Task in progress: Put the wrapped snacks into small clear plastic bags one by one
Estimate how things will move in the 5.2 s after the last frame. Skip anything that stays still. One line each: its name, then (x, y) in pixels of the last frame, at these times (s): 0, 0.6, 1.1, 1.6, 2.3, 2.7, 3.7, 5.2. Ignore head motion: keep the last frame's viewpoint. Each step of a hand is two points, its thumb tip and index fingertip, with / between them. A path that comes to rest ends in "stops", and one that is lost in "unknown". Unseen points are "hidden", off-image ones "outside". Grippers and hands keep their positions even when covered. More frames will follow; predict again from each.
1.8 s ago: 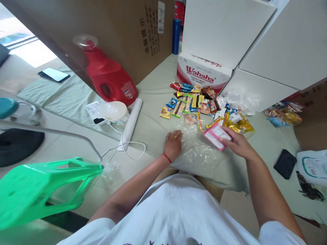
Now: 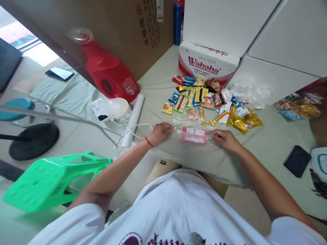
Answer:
clear plastic wrap sheet: (192, 133) (195, 131) (191, 133) (189, 134) (185, 139) (187, 138) (202, 136) (200, 138)
left hand: (172, 132)/(173, 132) (184, 138)/(188, 134) (186, 135)/(190, 134) (179, 117)/(182, 106) (154, 141)/(152, 142) (174, 143)/(170, 141) (196, 135)/(196, 136) (199, 142)/(197, 135)
right hand: (211, 137)/(210, 139) (197, 119)/(197, 116) (194, 131)/(188, 132) (194, 141)/(185, 137) (196, 141)/(186, 140) (197, 141)/(187, 140) (210, 132)/(208, 133) (204, 143)/(197, 145)

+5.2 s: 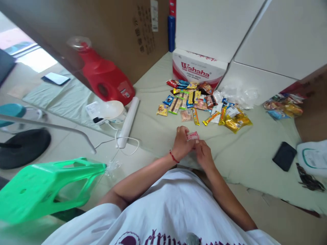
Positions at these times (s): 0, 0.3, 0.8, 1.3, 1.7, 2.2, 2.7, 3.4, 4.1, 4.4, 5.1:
pink snack packet: (193, 137) (204, 146) (237, 136) (266, 127) (288, 120) stops
clear plastic wrap sheet: (193, 137) (204, 146) (237, 136) (266, 127) (288, 120) stops
clear plastic wrap sheet: hidden hidden hidden hidden hidden (230, 101) (224, 100) (196, 139) (199, 144) (190, 141) (192, 140)
small crumpled clear plastic piece: hidden hidden hidden hidden hidden hidden hidden hidden hidden (233, 107) (228, 119)
left hand: (192, 141)/(189, 134) (210, 161)/(211, 150) (174, 139)/(173, 134) (172, 143)/(173, 141) (171, 144)/(174, 144) (170, 142)/(172, 143) (170, 147)/(172, 148) (195, 129)/(192, 131) (202, 140)/(198, 137) (190, 133)/(188, 133) (184, 133)/(182, 140)
right hand: (196, 141)/(191, 144) (207, 148)/(205, 147) unknown

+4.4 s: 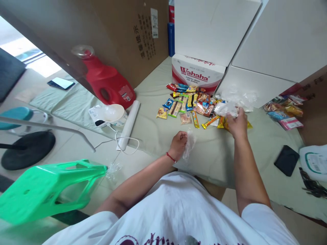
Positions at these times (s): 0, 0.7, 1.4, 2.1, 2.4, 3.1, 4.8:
small crumpled clear plastic piece: (232, 111) (228, 123) (222, 134) stops
left hand: (189, 137)/(187, 137) (183, 137)/(181, 143) (177, 135)/(177, 140) (165, 135)/(163, 137) (179, 138)/(178, 135) (186, 145)/(186, 141) (166, 125)/(163, 123)
right hand: (229, 114)/(234, 112) (203, 140)/(204, 144) (188, 139)/(189, 144) (218, 152)/(220, 153) (213, 151)/(215, 153) (200, 140)/(201, 141) (206, 187)/(200, 180)

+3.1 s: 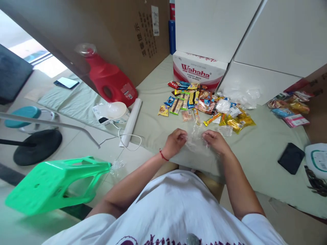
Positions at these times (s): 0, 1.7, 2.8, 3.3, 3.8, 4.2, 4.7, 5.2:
clear plastic wrap sheet: (196, 138) (188, 144) (190, 149) (190, 149) (190, 149) (189, 146) (186, 135) (189, 138)
white snack packet: (235, 112) (235, 112) (233, 109) (201, 134) (190, 141) stops
left hand: (187, 140)/(187, 137) (167, 122)/(164, 120) (184, 139)/(188, 130) (185, 132)/(189, 127) (164, 170)/(172, 167) (166, 156)/(169, 158) (157, 117)/(159, 114) (187, 146)/(193, 142)
right hand: (201, 136)/(202, 137) (207, 182)/(201, 176) (235, 116)/(228, 110) (203, 140)/(201, 125) (206, 173)/(200, 161) (210, 159)/(207, 160) (207, 125)/(207, 123) (193, 122)/(193, 124)

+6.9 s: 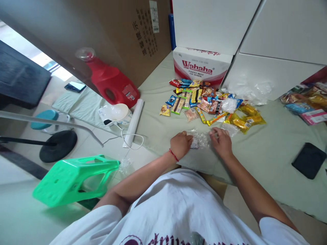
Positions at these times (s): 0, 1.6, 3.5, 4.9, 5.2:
clear plastic wrap sheet: (198, 141) (203, 147) (286, 106) stops
white snack packet: (193, 142) (204, 147) (286, 106) stops
clear plastic wrap sheet: (229, 105) (229, 105) (229, 106) (190, 134) (197, 144)
crumpled clear plastic wad: hidden hidden hidden (231, 112) (244, 108)
left hand: (192, 140)/(192, 139) (198, 157)/(204, 150) (172, 144)/(176, 144) (187, 132)/(187, 129) (193, 136)/(193, 139)
right hand: (207, 136)/(208, 133) (201, 150)/(201, 143) (239, 104)/(241, 101) (228, 112)/(232, 110) (199, 143)/(201, 146)

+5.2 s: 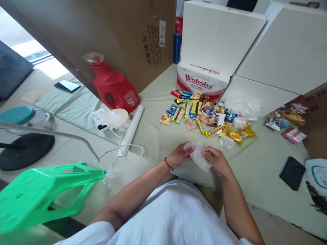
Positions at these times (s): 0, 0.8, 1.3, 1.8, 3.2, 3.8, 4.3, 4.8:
clear plastic wrap sheet: (199, 155) (206, 150) (199, 144) (198, 138) (178, 134) (182, 143) (174, 143) (168, 141)
left hand: (196, 147)/(194, 150) (206, 152)/(206, 152) (199, 146)/(195, 146) (186, 141)/(181, 141) (176, 130)/(176, 138) (162, 124)/(168, 135) (167, 127)/(176, 139) unknown
right hand: (201, 154)/(202, 157) (207, 152)/(209, 147) (217, 152)/(216, 152) (212, 155)/(212, 156) (190, 148)/(192, 137) (216, 152)/(214, 151) (191, 145)/(188, 140) (179, 138)/(176, 138)

